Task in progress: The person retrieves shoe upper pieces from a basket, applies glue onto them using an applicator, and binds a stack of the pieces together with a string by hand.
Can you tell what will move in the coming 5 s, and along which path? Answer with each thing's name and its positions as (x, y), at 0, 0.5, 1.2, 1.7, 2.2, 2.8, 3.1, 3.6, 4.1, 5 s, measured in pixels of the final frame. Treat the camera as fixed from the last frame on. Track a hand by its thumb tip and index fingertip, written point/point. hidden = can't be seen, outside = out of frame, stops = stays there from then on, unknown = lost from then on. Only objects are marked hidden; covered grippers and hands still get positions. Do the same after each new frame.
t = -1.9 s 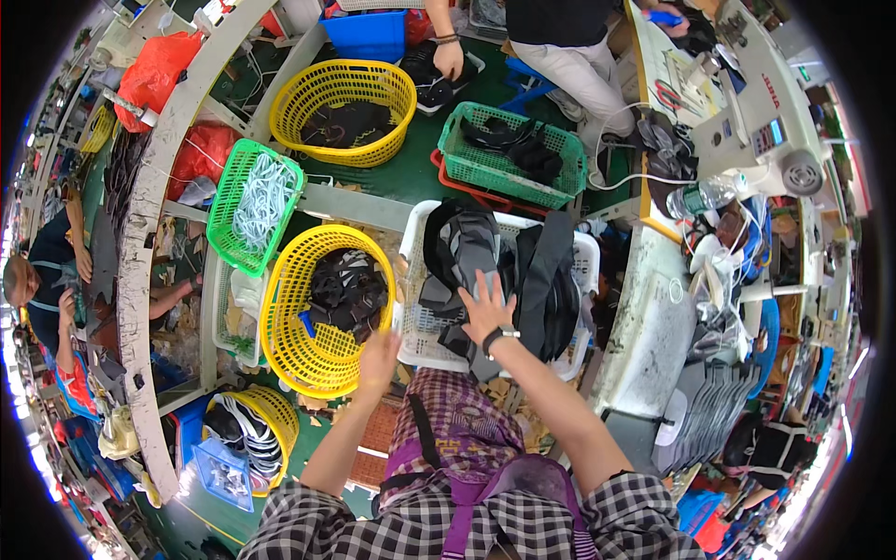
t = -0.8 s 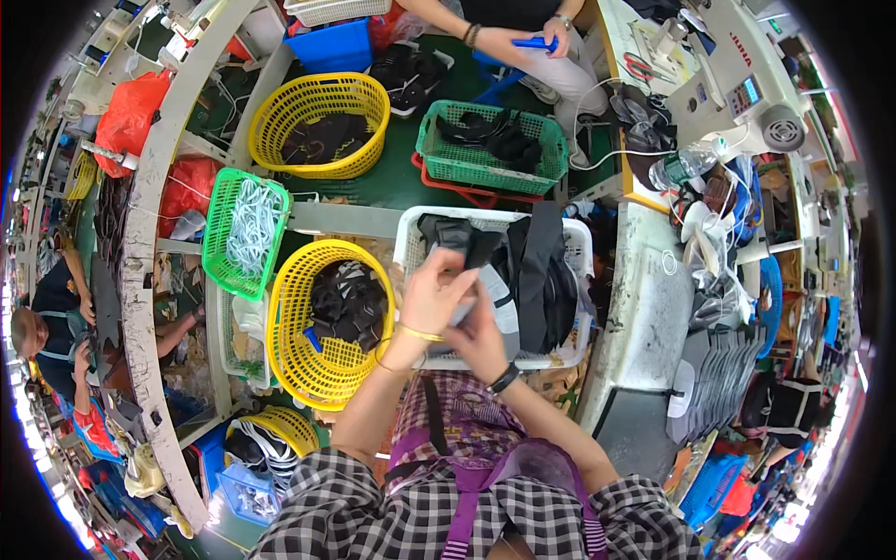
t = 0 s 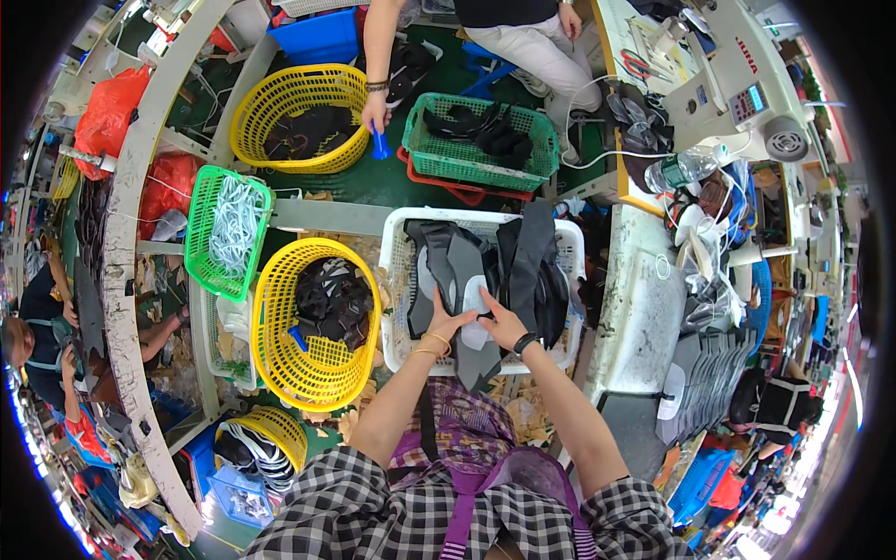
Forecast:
bundle of black and grey shoe uppers: (451, 294) (479, 318) (467, 372) (469, 369) (639, 308) (621, 466) stops
grey shoe upper piece: (469, 287) (455, 285) (455, 285) (455, 285) (455, 285) (455, 285) (455, 285) (455, 285) (476, 333) outside
grey shoe upper piece: hidden hidden (482, 331) (482, 331) (476, 300) (481, 334) (440, 363) (462, 399) (720, 457) (650, 496)
left hand: (475, 313)/(435, 288) (491, 368)/(461, 317) (435, 356)/(421, 355) (436, 347)/(447, 336) (457, 306)/(443, 285) (475, 348)/(454, 318) (473, 388)/(464, 357) (466, 326)/(481, 291) (463, 336)/(465, 319) (544, 509)/(558, 495)
right hand: (478, 321)/(482, 286) (509, 369)/(457, 321) (514, 397)/(509, 363) (528, 392)/(526, 350) (688, 317)/(628, 300) (624, 470)/(619, 473) (628, 435)/(647, 423) (506, 382)/(503, 377) (693, 462)/(696, 456) (594, 510)/(620, 497)

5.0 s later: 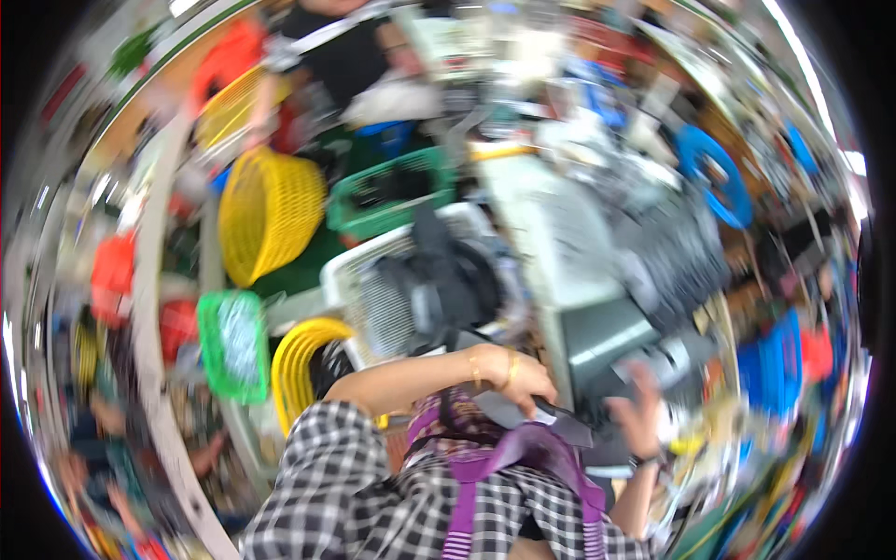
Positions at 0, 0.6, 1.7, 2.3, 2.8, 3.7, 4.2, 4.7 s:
bundle of black and grey shoe uppers: (647, 372) (647, 372) hidden (647, 347) (641, 381) (633, 385) stops
grey shoe upper piece: (535, 416) (690, 361) hidden (668, 375) (686, 391) (722, 363) (758, 441) (698, 380)
left hand: (526, 417)/(540, 400) (615, 335)/(614, 306) (674, 413)/(673, 411) (643, 350)/(639, 356) (644, 370)/(644, 358) (687, 405)/(696, 369) (699, 363)/(683, 360) (676, 374)/(678, 388)
right hand: (609, 406)/(628, 377) (631, 383)/(639, 373) (637, 340)/(634, 349) (626, 371)/(629, 370) (661, 418)/(663, 398) (707, 412)/(706, 396) (758, 468)/(755, 429) (682, 407)/(698, 406)

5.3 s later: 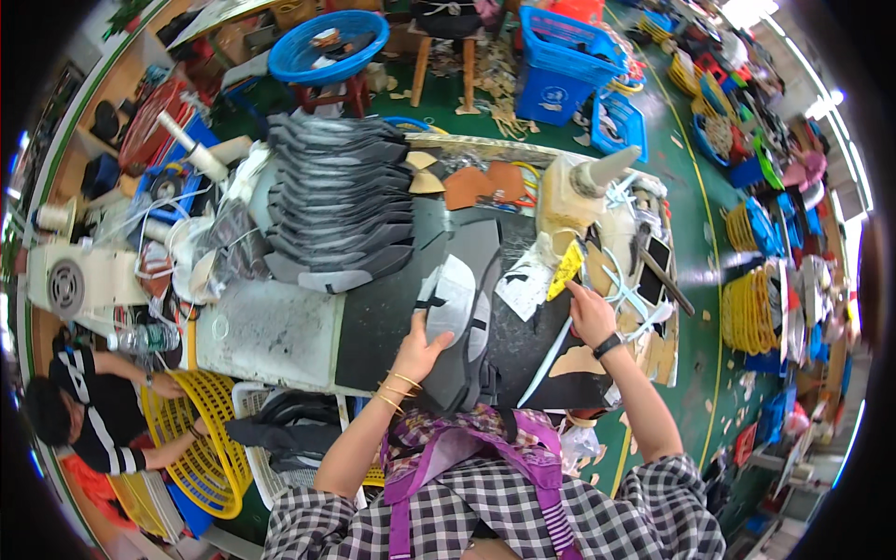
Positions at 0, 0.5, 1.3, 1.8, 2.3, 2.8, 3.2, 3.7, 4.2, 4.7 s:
yellow glue brush: (564, 270) (579, 252) (511, 264) (510, 251) (480, 277) (591, 246) (493, 305) (510, 361) (470, 352) (482, 330)
grey shoe upper piece: (451, 301) (448, 301) (453, 307) (453, 307) (453, 307) (453, 307) (453, 307) (453, 307) (444, 300) (458, 322)
left hand: (451, 336)/(426, 306) (447, 332)/(433, 301) (465, 332)/(459, 298) (463, 334)/(452, 299) (452, 337)/(436, 292) (449, 336)/(436, 293) (447, 333)/(435, 296) (454, 332)/(441, 298) (449, 264)/(433, 240) (441, 359)/(436, 346)
right hand: (575, 303)/(570, 284) (580, 276)/(574, 258) (512, 266)/(520, 260) (502, 259)/(518, 250) (481, 280)/(484, 271) (579, 240)/(592, 253) (499, 294)/(500, 302) (511, 362)/(512, 349) (465, 362)/(479, 353) (493, 336)/(494, 328)

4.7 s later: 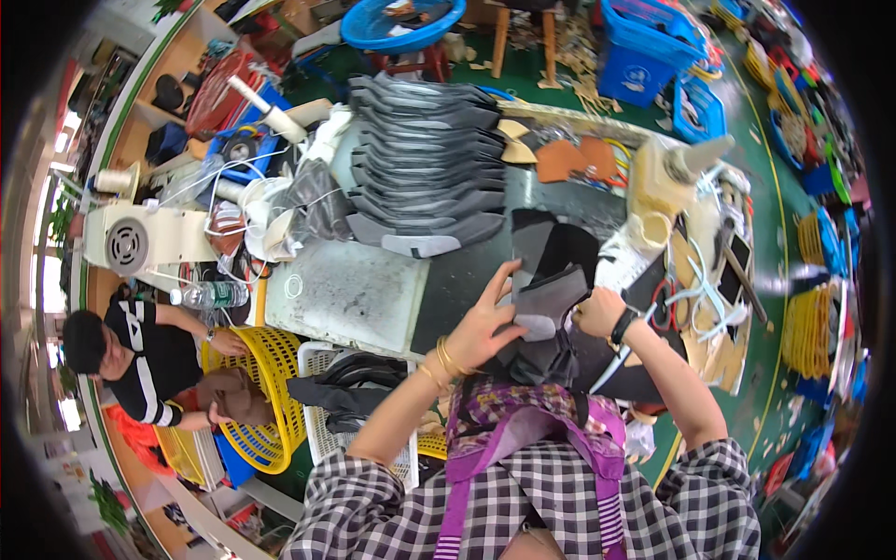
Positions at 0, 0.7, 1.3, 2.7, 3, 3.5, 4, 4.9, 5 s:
yellow glue brush: (569, 307) (588, 277) (582, 321) (580, 206) (582, 240) (583, 330) (587, 359) (552, 317) (562, 307)
grey shoe upper piece: (543, 297) (544, 350) (418, 261) (415, 251) stops
left hand: (525, 334)/(521, 320) (516, 355)/(523, 348) (399, 268)/(378, 262) (533, 304)/(525, 265) (526, 315)/(521, 269) (529, 306)/(524, 265) (537, 247)/(517, 217) (548, 240)/(537, 226) (547, 240)/(537, 228)
right hand: (575, 316)/(576, 308) (560, 270)/(560, 261) (556, 318)/(544, 301) (578, 195)/(586, 210) (581, 234)/(586, 235) (583, 332)/(589, 325) (583, 359)/(590, 350) (566, 313)/(570, 314) (573, 308)/(579, 309)

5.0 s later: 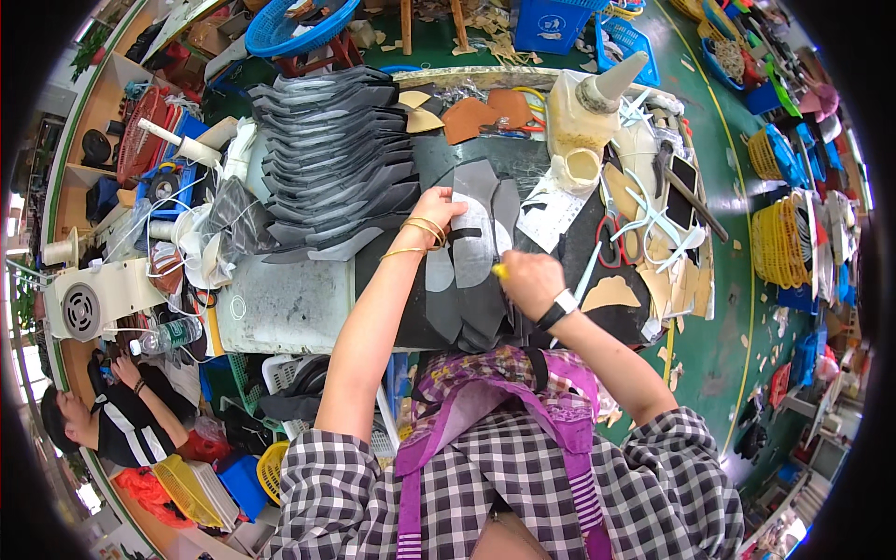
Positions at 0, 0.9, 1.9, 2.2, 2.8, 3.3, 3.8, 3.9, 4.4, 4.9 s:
yellow glue brush: (498, 269) (523, 233) (580, 162) (625, 171) (489, 190) (491, 225) (500, 307) (504, 320) (496, 317) (512, 267)
grey shoe upper piece: (472, 241) (347, 267) stops
grey shoe upper piece: hidden (490, 271) (505, 260) (462, 248) (455, 271) (453, 274) (453, 267) (454, 266) (453, 266) (351, 281)
left hand: (470, 204)/(459, 193) (331, 282)/(311, 277) (505, 264)/(494, 245) (467, 244)/(460, 231) (451, 246)/(448, 243) (441, 240)/(447, 242) (438, 229)/(441, 228) (438, 229)/(440, 229) (448, 246)/(436, 231) (320, 293)/(313, 289)
right hand: (511, 267)/(517, 267) (517, 246)/(513, 233) (572, 158)/(594, 164) (604, 160)/(620, 182) (487, 183)/(495, 183) (486, 221)/(491, 218) (497, 306)/(505, 297) (502, 323)/(508, 314) (488, 316)/(485, 299) (501, 268)/(486, 245)

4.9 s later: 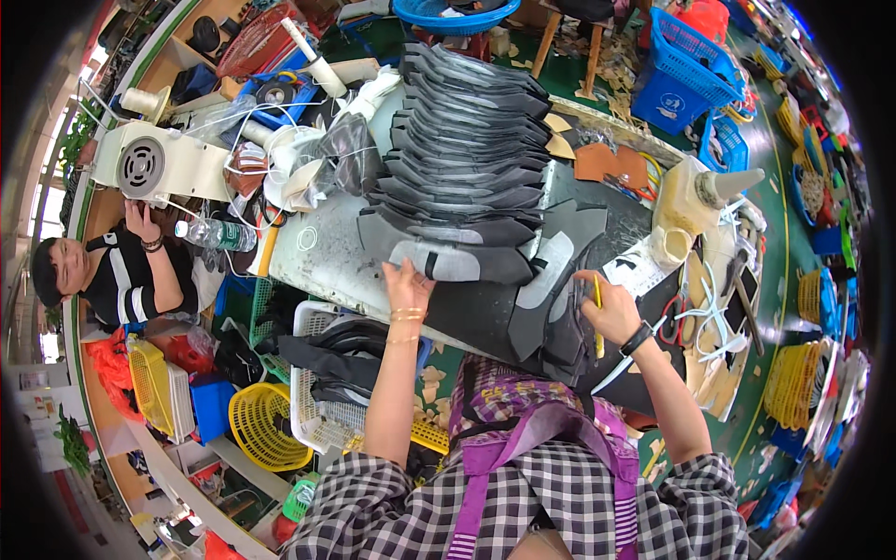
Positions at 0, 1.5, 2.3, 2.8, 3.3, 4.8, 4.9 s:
yellow glue brush: (598, 305) (605, 263) (609, 257) (578, 335) (555, 341) (615, 300) (617, 303)
grey shoe upper piece: (546, 270) (553, 271) (557, 279) (554, 275) (560, 275) (439, 279) (439, 279)
left hand: (405, 258)/(397, 253) (545, 285)/(533, 265) (534, 282)/(537, 271) (536, 277)/(534, 260) (545, 279)/(540, 264) (434, 289)/(411, 273) (435, 289)/(413, 274)
right hand: (589, 302)/(582, 277) (613, 251)/(611, 261) (612, 249)/(612, 260) (570, 337)/(582, 330) (549, 346)/(560, 341) (601, 302)/(594, 282) (603, 301)/(596, 282)

